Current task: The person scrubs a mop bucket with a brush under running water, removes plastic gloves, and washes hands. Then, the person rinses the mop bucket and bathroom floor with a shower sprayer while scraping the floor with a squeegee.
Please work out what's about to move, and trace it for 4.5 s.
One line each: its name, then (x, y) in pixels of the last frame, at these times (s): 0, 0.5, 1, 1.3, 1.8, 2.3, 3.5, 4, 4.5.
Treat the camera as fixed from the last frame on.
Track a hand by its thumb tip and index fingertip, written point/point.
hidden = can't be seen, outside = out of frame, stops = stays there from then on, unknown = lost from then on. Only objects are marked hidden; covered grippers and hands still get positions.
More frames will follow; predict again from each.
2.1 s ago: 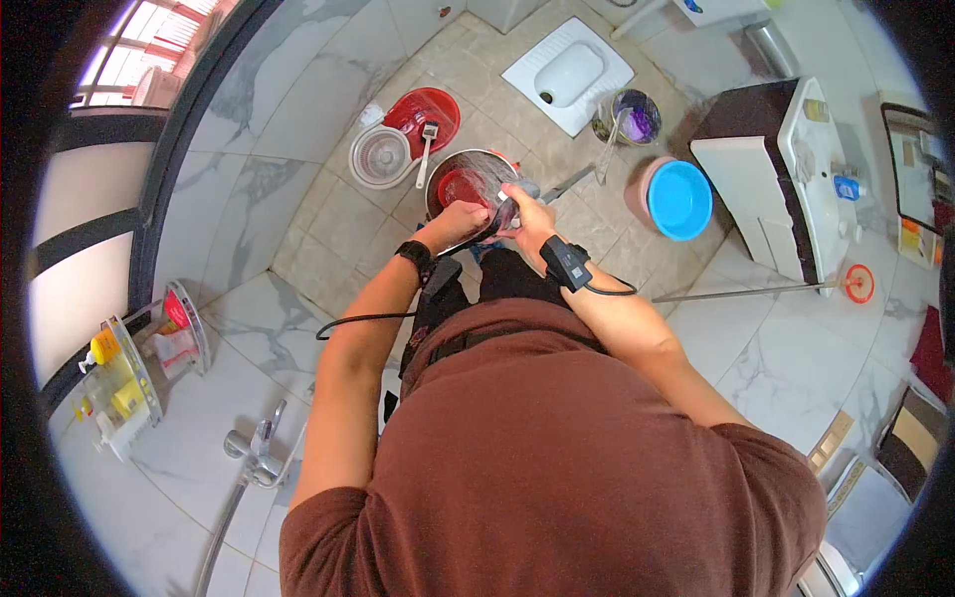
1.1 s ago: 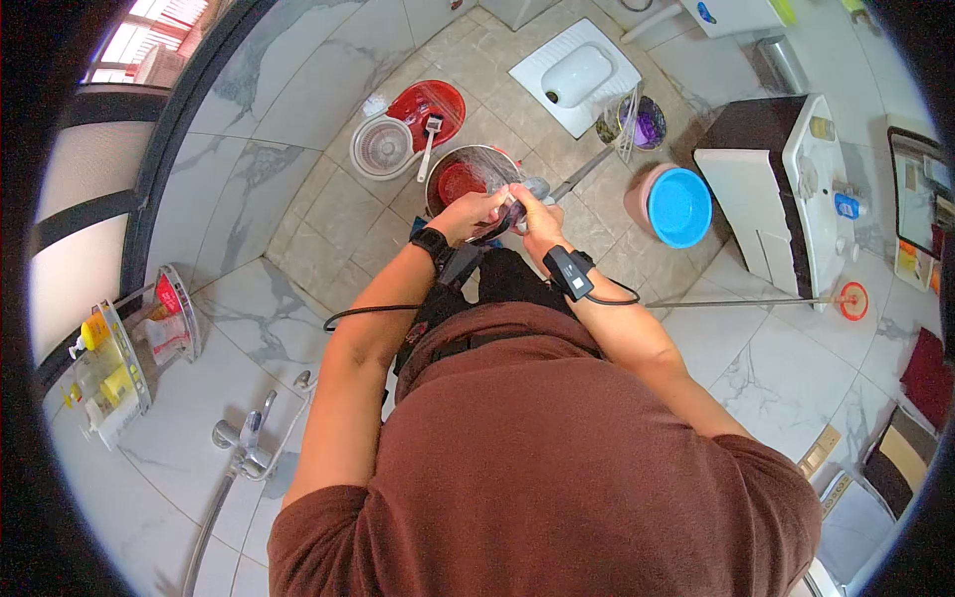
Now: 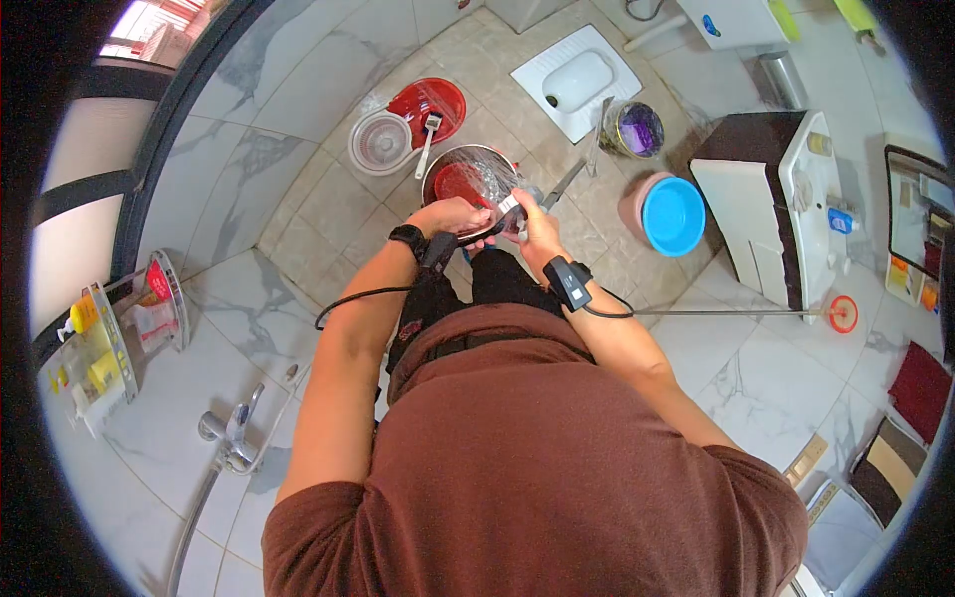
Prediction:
chrome handheld shower sprayer: (501, 218) (505, 215) (500, 215) (492, 191) (362, 81) (386, 48) (320, 65) (259, 154) (229, 222)
long-handled floor squeegee: (567, 179) (572, 170) (568, 162) (566, 144) (541, 178) (515, 150) (407, 22) (357, 65) (332, 96)
left hand: (494, 215)/(493, 232) (492, 213)/(494, 228) (490, 217)/(484, 235) (454, 229)/(436, 221) (346, 132)/(326, 129) (349, 101)/(336, 89) (290, 123)/(280, 109) (255, 209)/(243, 206) (253, 259)/(257, 267)
right hand: (519, 193)/(516, 200) (522, 190)/(516, 197) (522, 188)/(516, 192) (525, 163)/(511, 166) (538, 209)/(540, 221) (527, 200)/(535, 206) (399, 9)/(409, 10) (363, 64)/(372, 62) (334, 102)/(335, 109)

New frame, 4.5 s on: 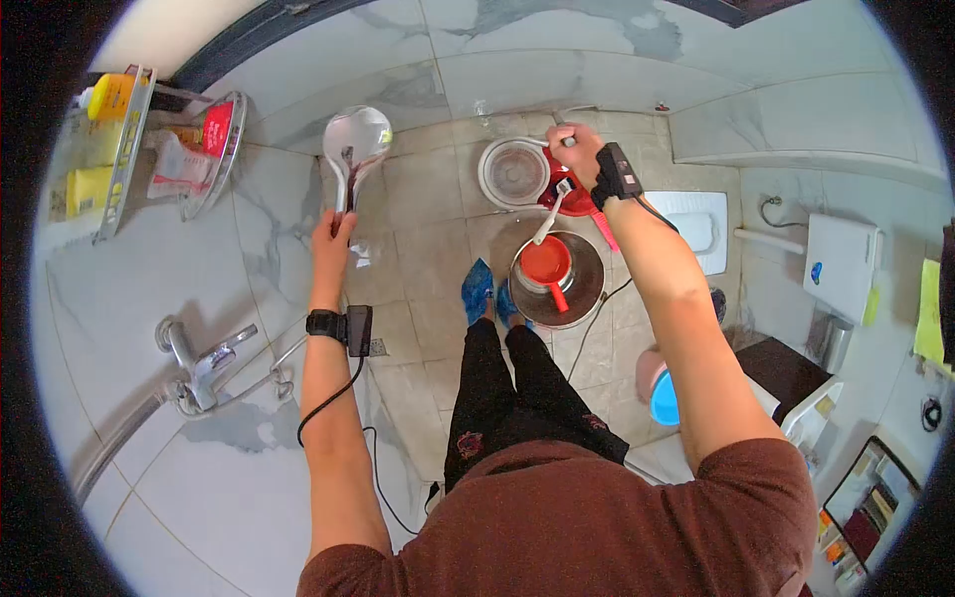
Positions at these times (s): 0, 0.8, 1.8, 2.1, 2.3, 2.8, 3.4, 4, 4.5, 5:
chrome handheld shower sprayer: (354, 149) (278, 261) (313, 511) (336, 561) (361, 571) outside outside (459, 562) (379, 520) (431, 369)
long-handled floor squeegee: (561, 128) (404, 227) (421, 339) (416, 369) (406, 390) (421, 391) (424, 377) (448, 368) (476, 361) (493, 312)
left hand: (353, 215)/(348, 224) (295, 312)/(283, 309) (340, 506)/(343, 510) (342, 528)/(345, 530) (352, 541)/(354, 543) outside outside (430, 541)/(432, 540) (423, 495)/(413, 501) (395, 407)/(387, 407)
right hand: (558, 136)/(552, 142) (445, 253)/(453, 255) (471, 342)/(476, 342) (460, 364)/(465, 364) (450, 378)/(457, 381) (451, 374)/(457, 378) (453, 356)/(457, 357) (484, 347)/(492, 353) (518, 358)/(529, 361) (526, 349)/(543, 358)

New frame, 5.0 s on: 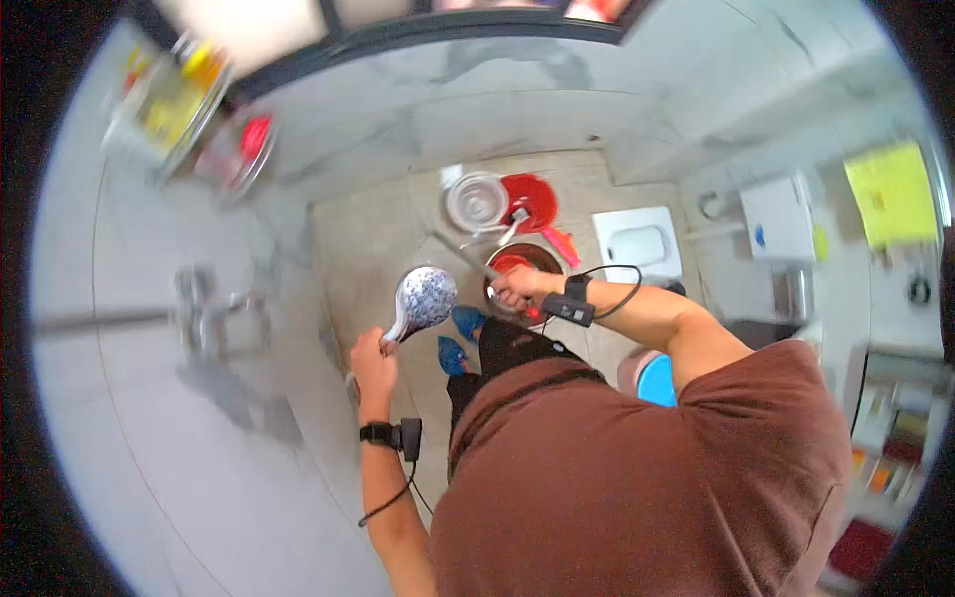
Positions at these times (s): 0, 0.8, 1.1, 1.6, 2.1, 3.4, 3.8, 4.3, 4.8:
chrome handheld shower sprayer: (419, 303) (681, 207) (630, 73) (589, 52) (515, 42) (633, 198) (642, 196) (665, 162) (698, 157)
long-handled floor squeegee: (464, 255) (615, 272) (630, 265) (624, 251) (588, 252) (576, 175) (581, 174) (609, 147) (654, 144)
left hand: (390, 343)/(383, 340) (625, 188)/(641, 180) (613, 134)/(614, 117) (614, 134)/(602, 107) (572, 128)/(552, 107) (253, 342)/(257, 355) (304, 317)/(310, 310) (315, 371)/(304, 357) (276, 378)/(281, 361)
right hand: (494, 285)/(508, 287) (611, 318)/(616, 327) (630, 311)/(637, 319) (621, 293)/(628, 302) (587, 293)/(589, 302) (603, 196)/(596, 207) (611, 189)/(604, 199) (652, 148)/(642, 157) (690, 162)/(684, 162)

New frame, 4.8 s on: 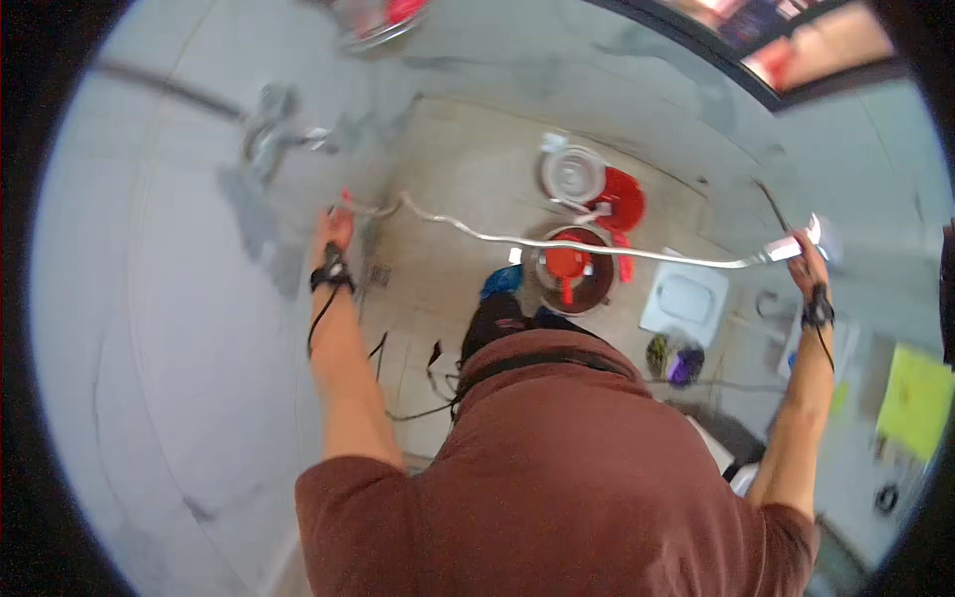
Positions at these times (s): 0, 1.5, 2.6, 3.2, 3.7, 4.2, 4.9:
chrome handheld shower sprayer: (803, 240) (790, 273) (900, 139) (849, 194) (831, 346) (832, 334) (895, 288)
long-handled floor squeegee: (774, 207) (802, 258) (760, 333) (754, 331) (750, 335) (738, 332) (734, 340)
left hand: (322, 205)/(335, 194) (745, 291)/(745, 285) (871, 172)/(868, 168) (818, 222)/(818, 219) (823, 316)/(831, 316) (817, 328)/(825, 321) (860, 332)/(862, 315)
right hand: (795, 240)/(789, 237) (780, 287)/(774, 283) (750, 368)/(755, 352) (747, 364)/(741, 364) (740, 366)/(735, 366) (727, 363)/(723, 365) (719, 369)/(714, 372)

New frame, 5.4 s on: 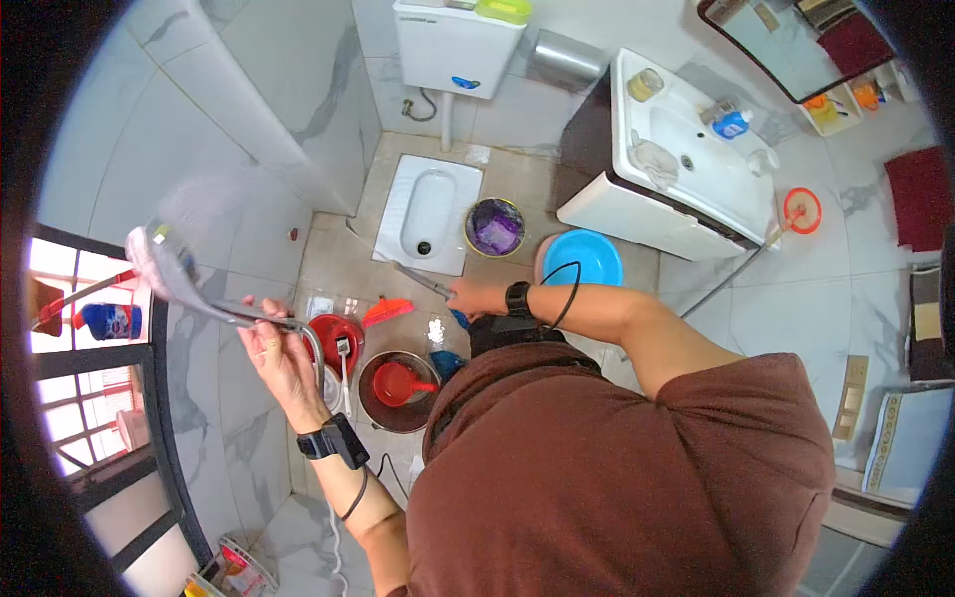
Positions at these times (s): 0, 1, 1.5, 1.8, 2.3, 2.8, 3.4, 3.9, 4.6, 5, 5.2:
chrome handheld shower sprayer: (178, 278) (229, 446) (330, 484) (382, 460) (429, 373) (337, 434) (339, 461) (348, 430) (360, 414) (365, 413) (376, 413)
long-handled floor squeegee: (419, 279) (435, 288) (454, 330) (482, 331) (533, 348) (525, 367) (406, 284) (320, 216) (372, 217) (341, 234) (388, 240)
left hand: (270, 322)/(257, 299) (270, 454)/(271, 457) (367, 501)/(368, 503) (407, 501)/(404, 499) (438, 430)/(428, 424) (376, 466)/(381, 464) (372, 483)/(377, 489) (375, 449)/(376, 453) (381, 431)/(380, 438) (383, 432)/(384, 440) (393, 436)/(395, 443)
right hand: (449, 305)/(458, 308) (477, 304)/(485, 306) (488, 332)/(497, 336) (510, 334)/(523, 338) (564, 361)/(572, 365) (553, 383)/(560, 386) (452, 282)/(451, 278) (343, 201)/(346, 200) (396, 196)/(395, 195) (369, 217)/(369, 216) (416, 216)/(413, 215)

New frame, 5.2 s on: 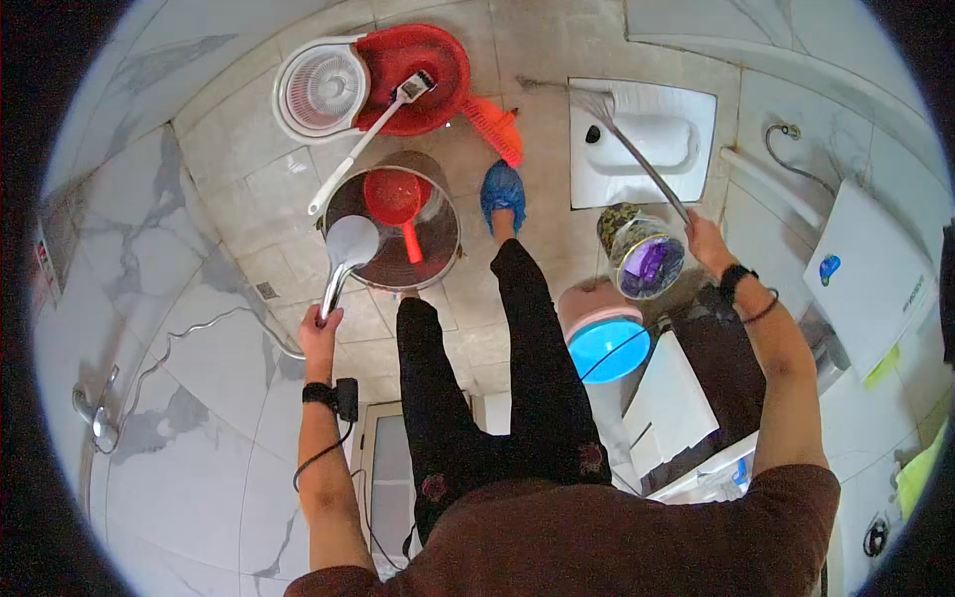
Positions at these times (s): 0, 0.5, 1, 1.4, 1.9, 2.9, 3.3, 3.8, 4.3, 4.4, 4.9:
chrome handheld shower sprayer: (348, 249) (304, 287) (170, 370) (142, 376) (148, 391) (223, 277) (236, 267) (244, 273) stops
long-handled floor squeegee: (640, 158) (614, 60) (607, 171) (584, 164) (572, 142) (650, 190) (669, 36) (681, 149) (657, 75) (658, 115) (583, 29)
left hand: (337, 312)/(328, 316) (296, 346)/(283, 349) (155, 412)/(151, 407) (122, 419)/(119, 415) (127, 426)/(121, 418) (224, 332)/(222, 345) (236, 324)/(232, 333) (246, 329)/(242, 339) (249, 326)/(246, 336) stops
right hand: (689, 223)/(688, 210) (646, 122)/(647, 116) (658, 233)/(659, 231) (614, 245)/(622, 247) (599, 218)/(609, 216) (702, 262)/(694, 237) (703, 99)/(696, 75) (733, 208)/(723, 186) (692, 133)/(688, 115) (694, 182)/(692, 160) (644, 90)/(634, 62)

